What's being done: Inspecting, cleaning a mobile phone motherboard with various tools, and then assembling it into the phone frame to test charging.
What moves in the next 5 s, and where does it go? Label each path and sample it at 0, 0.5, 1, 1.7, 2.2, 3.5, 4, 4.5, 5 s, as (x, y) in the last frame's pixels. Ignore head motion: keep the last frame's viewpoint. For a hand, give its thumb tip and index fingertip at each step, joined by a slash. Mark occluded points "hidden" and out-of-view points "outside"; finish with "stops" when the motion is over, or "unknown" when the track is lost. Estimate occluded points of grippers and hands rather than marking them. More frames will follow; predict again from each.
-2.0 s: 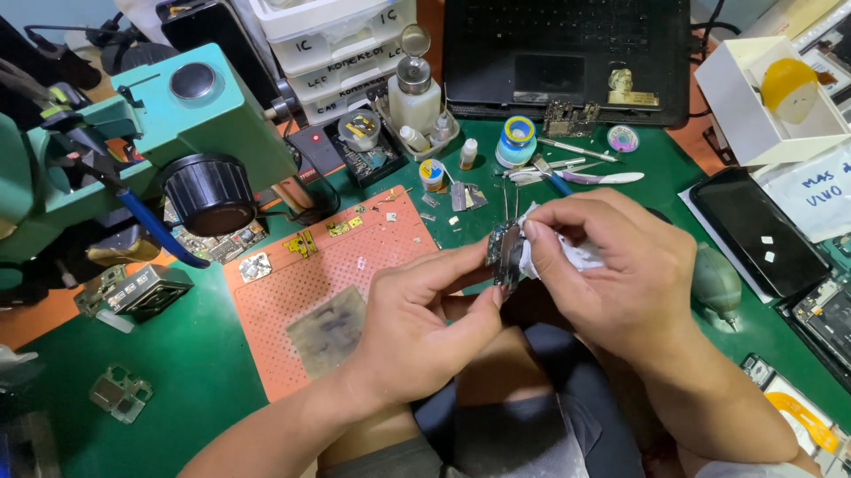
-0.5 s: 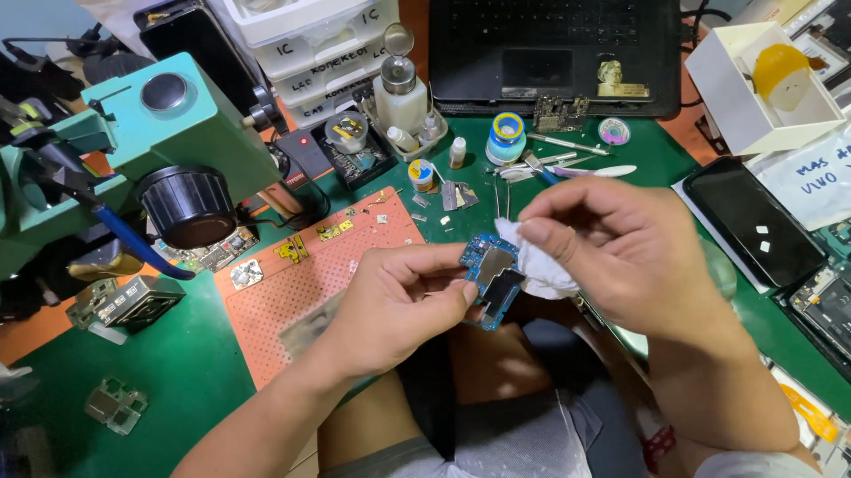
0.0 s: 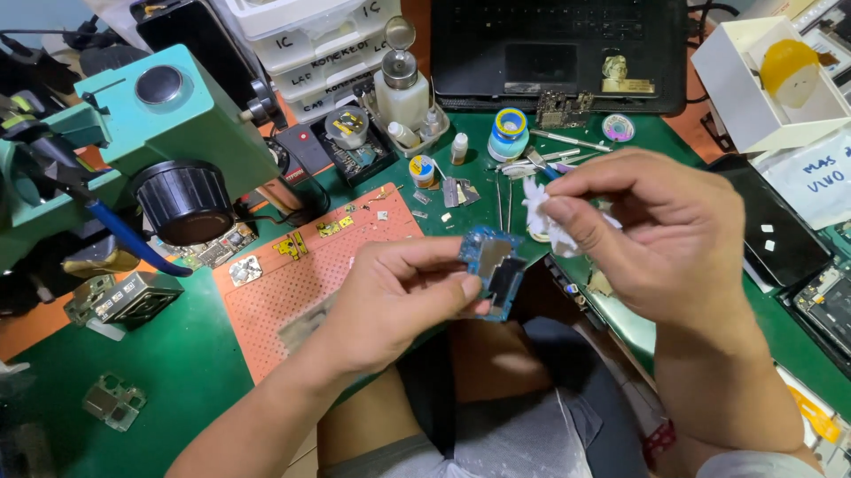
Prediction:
blue phone motherboard: (492, 272) (469, 232) (457, 222) (551, 366) (611, 430) outside outside outside outside
crumpled white cleaning tissue: (553, 220) (524, 269) (524, 262) (637, 204) (676, 154) stops
phone frame with screen and orange A51 flex cable: hidden hidden hidden hidden (780, 410) (780, 410) (785, 413) (839, 452) (850, 468)
left hand: (477, 288)/(491, 278) (457, 253)/(473, 221) (449, 248)/(458, 218) (524, 387)/(547, 343) (584, 436)/(590, 341) (792, 389)/(831, 345) (780, 437)/(850, 385) outside outside
right hand: (540, 210)/(550, 200) (506, 255)/(518, 248) (517, 245)/(538, 186) (644, 175)/(658, 164) (660, 467)/(657, 404) outside outside outside outside

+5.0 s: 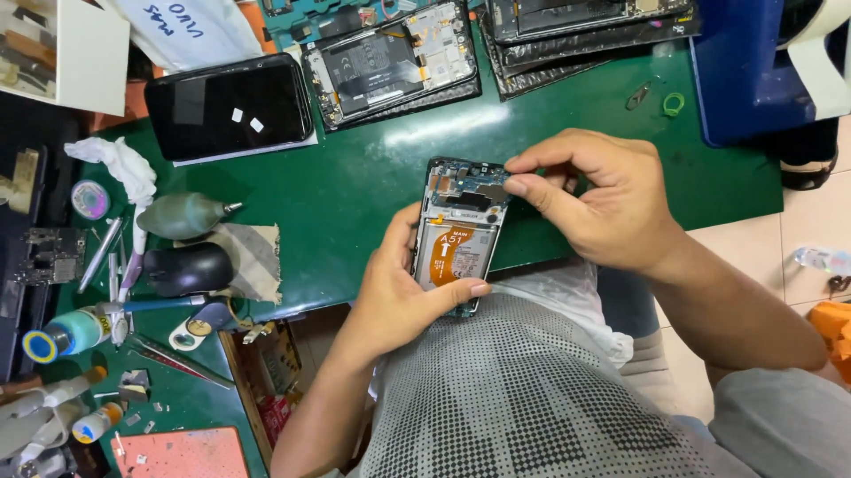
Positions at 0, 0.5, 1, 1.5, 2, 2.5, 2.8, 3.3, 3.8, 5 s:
blue phone motherboard: (471, 189) (457, 185) (444, 240) (391, 196) (396, 209) (402, 222) (401, 230) (404, 223) (379, 208) (374, 213)
phone frame with screen and orange A51 flex cable: (459, 238) (454, 231) (463, 277) (441, 213) (446, 223) (449, 238) (449, 243) (452, 236) (436, 222) (435, 220)
left hand: (485, 286)/(445, 207) (476, 277)/(440, 200) (446, 249)/(447, 256) (396, 219)/(435, 227) (399, 234)/(419, 265) (398, 248)/(402, 291) (403, 253)/(406, 295) (411, 244)/(436, 276) (389, 231)/(423, 222) (381, 244)/(417, 219)
right hand: (510, 179)/(516, 170) (487, 175)/(487, 149) (460, 232)/(446, 199) (441, 291)/(426, 225) (438, 278)/(424, 229) (441, 283)/(429, 242) (446, 289)/(433, 244) (454, 279)/(432, 247) (453, 276)/(452, 208) (469, 260)/(447, 230)

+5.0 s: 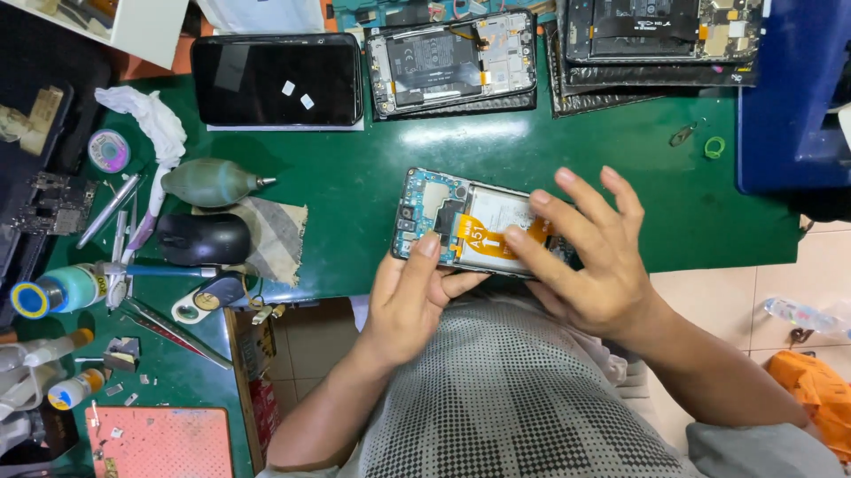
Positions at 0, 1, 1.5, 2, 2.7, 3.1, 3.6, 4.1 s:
phone frame with screen and orange A51 flex cable: (481, 227) (475, 282) (471, 262) (454, 239) (428, 235) (444, 235) (469, 247) (480, 249)
black braided multi-head charging cable with blue LED: hidden hidden outside (750, 254) (696, 218) (705, 230) (704, 230) (740, 259)
left hand: (437, 245)/(471, 225) (451, 287)/(439, 276) (439, 262)/(425, 225) (418, 235)/(414, 200) (384, 235)/(377, 205) (404, 233)/(394, 201) (431, 238)/(420, 204) (442, 240)/(430, 205)
right hand: (526, 272)/(509, 240) outside (822, 216)/(812, 216) (718, 276)/(662, 252) (607, 225)/(581, 215) (605, 236)/(598, 219) (590, 244)/(591, 198) (619, 240)/(642, 192)

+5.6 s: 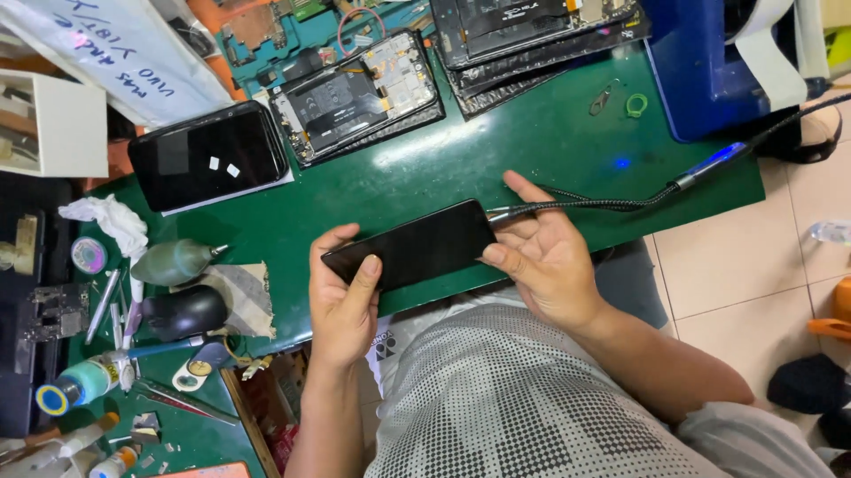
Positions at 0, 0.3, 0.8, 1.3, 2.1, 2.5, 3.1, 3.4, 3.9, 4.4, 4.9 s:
black braided multi-head charging cable with blue LED: (638, 204) (649, 224) (651, 231) (630, 209) (630, 237) stops
left hand: (369, 260)/(350, 233) (364, 259)/(349, 233) (371, 251)/(352, 221) (377, 265)/(336, 219) (380, 272)/(327, 228) stops
right hand: (491, 250)/(514, 177) (541, 252)/(591, 180) (493, 251)/(488, 215) (489, 220)/(483, 211) (514, 220)/(472, 223) (515, 222)/(475, 229) (514, 219)/(471, 222) (513, 222)/(470, 224) (513, 223)/(472, 228) stops

